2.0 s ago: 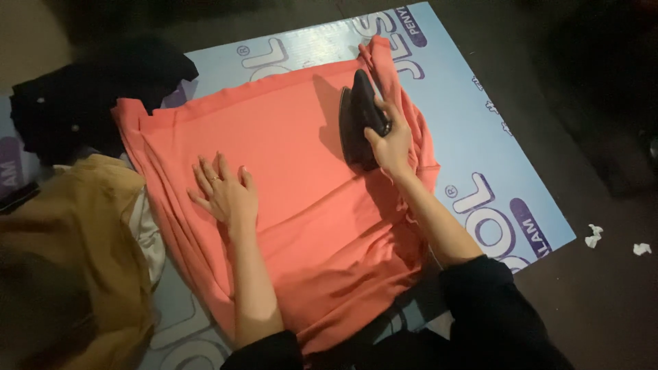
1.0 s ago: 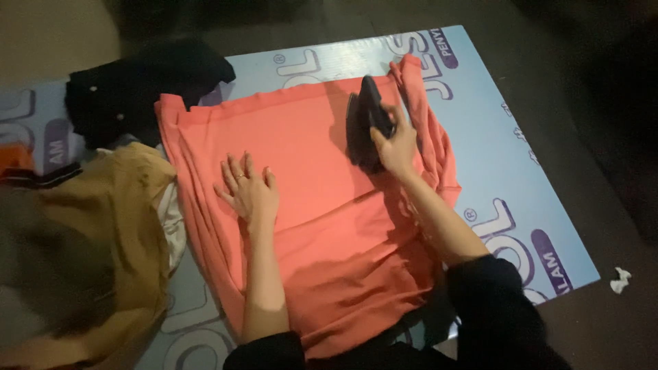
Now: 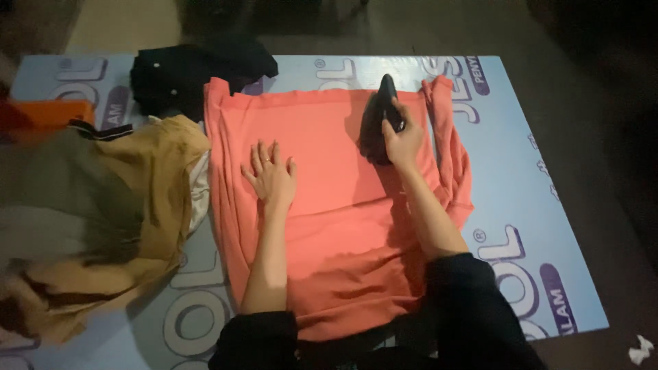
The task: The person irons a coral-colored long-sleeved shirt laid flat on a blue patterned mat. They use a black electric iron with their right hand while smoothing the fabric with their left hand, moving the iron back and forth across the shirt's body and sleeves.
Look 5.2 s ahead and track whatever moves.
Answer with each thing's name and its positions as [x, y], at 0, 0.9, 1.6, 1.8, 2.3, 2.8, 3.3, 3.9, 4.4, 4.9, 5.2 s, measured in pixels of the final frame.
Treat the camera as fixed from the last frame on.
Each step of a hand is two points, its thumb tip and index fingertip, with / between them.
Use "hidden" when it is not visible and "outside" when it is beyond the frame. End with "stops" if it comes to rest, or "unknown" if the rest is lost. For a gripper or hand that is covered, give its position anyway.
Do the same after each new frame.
black electric iron: [380, 121] [378, 130] [377, 149] [376, 122] [375, 162] [378, 126] [386, 146] [388, 150] [382, 140] [381, 126] [380, 138]
right hand: [384, 121]/[391, 99] [390, 126]/[390, 107] [382, 151]/[388, 129] [379, 120]/[388, 100] [379, 167]/[385, 143] [379, 125]/[391, 104] [391, 150]/[399, 127] [390, 156]/[399, 132] [385, 142]/[394, 118] [385, 125]/[393, 105] [383, 141]/[391, 120]

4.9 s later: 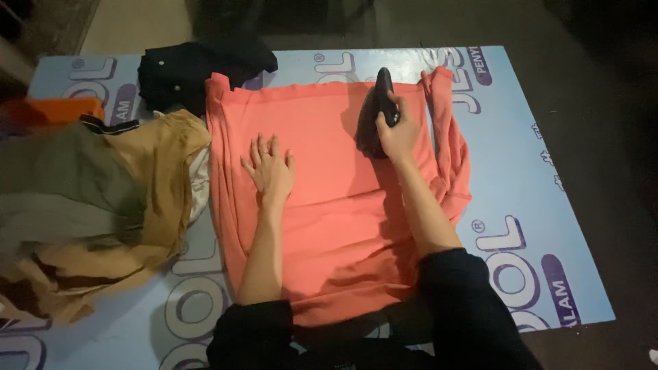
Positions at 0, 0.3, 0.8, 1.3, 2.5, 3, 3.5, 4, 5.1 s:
black electric iron: [376, 115] [378, 125] [369, 105] [381, 135] [393, 110] [404, 115] [390, 134] [370, 100] [352, 124]
right hand: [381, 114]/[388, 94] [379, 130]/[385, 108] [376, 112]/[382, 92] [375, 147]/[380, 124] [382, 115]/[391, 95] [400, 123]/[410, 104] [391, 146]/[399, 121] [375, 105]/[382, 82] [357, 126]/[362, 107]

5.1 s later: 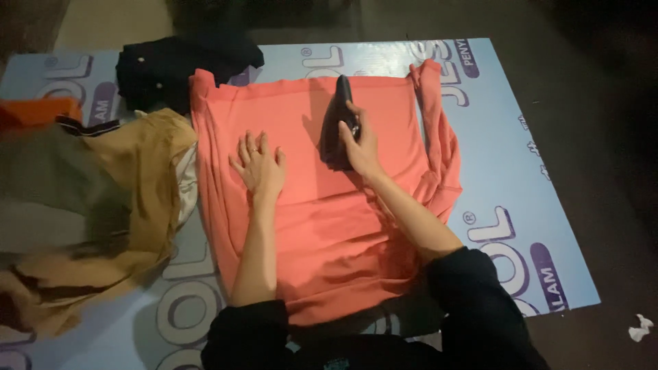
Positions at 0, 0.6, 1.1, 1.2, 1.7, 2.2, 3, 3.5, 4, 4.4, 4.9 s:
black electric iron: [338, 123] [366, 136] [366, 136] [366, 136] [366, 136] [401, 132] [334, 146] [300, 145] [296, 127] [288, 144] [290, 150]
coral long-sleeved shirt: [321, 194] [321, 194] [332, 201] [334, 203] [333, 204] [346, 206] stops
left hand: [279, 151]/[264, 137] [283, 151]/[262, 137] [305, 165]/[285, 146] [306, 166]/[284, 146] [268, 153]/[242, 141] [398, 171]/[368, 127] [299, 150]/[299, 131] [278, 145]/[269, 129] [267, 127]/[263, 109] [260, 147]/[256, 130] [265, 147]/[258, 129]
right hand: [344, 122]/[349, 103] [380, 139]/[390, 125] [401, 150]/[413, 134] [408, 153]/[418, 137] [415, 136]/[423, 132] [386, 136]/[399, 118] stops

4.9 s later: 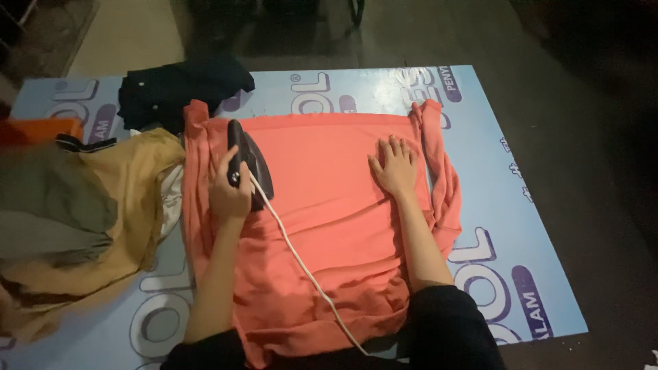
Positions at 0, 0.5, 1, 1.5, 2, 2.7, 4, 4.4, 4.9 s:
black electric iron: [249, 166] [239, 148] [241, 172] [243, 173] [240, 156] [239, 164] [241, 152] [241, 139] [251, 180]
left hand: [245, 165]/[238, 148] [231, 144]/[224, 127] [239, 172]/[230, 154] [239, 170]/[229, 151] [234, 152]/[228, 134] [235, 165]/[230, 146] [235, 147]/[226, 132] [236, 133]/[226, 119] [249, 181]/[239, 161]

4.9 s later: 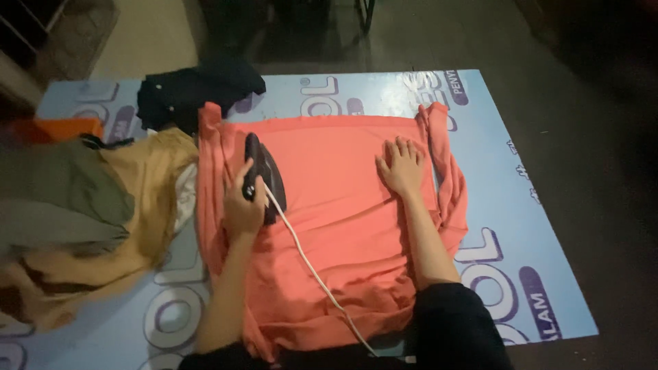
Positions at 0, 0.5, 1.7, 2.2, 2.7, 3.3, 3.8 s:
black electric iron: [262, 179] [254, 157] [248, 185] [244, 153] [248, 173] [252, 183] [248, 157]
left hand: [260, 179]/[251, 160] [246, 153]/[240, 137] [249, 185]/[237, 165] [239, 149]/[229, 132] [237, 172]/[235, 153] [246, 184]/[239, 165] [245, 152]/[234, 137]

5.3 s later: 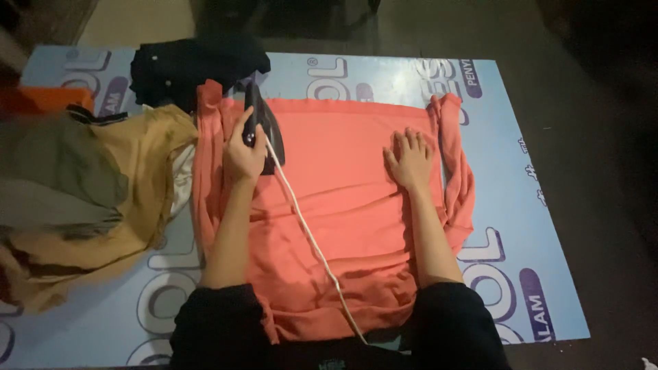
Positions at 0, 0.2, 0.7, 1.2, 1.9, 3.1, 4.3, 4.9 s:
black electric iron: [262, 131] [263, 140] [268, 142] [284, 167] [298, 141] [276, 130] [368, 127] [412, 135]
left hand: [259, 127]/[253, 107] [263, 140]/[254, 120] [261, 144]/[258, 123] [279, 170]/[272, 147] [296, 139]/[287, 118] [254, 151]/[254, 138] [270, 159]/[254, 140] [268, 153]/[254, 135]
right hand: [384, 149]/[397, 134] [385, 150]/[398, 135] [384, 150]/[397, 135] [388, 148]/[399, 134] [388, 147]/[400, 134] [268, 137]/[271, 110] [369, 130]/[380, 102] [418, 135]/[432, 109]

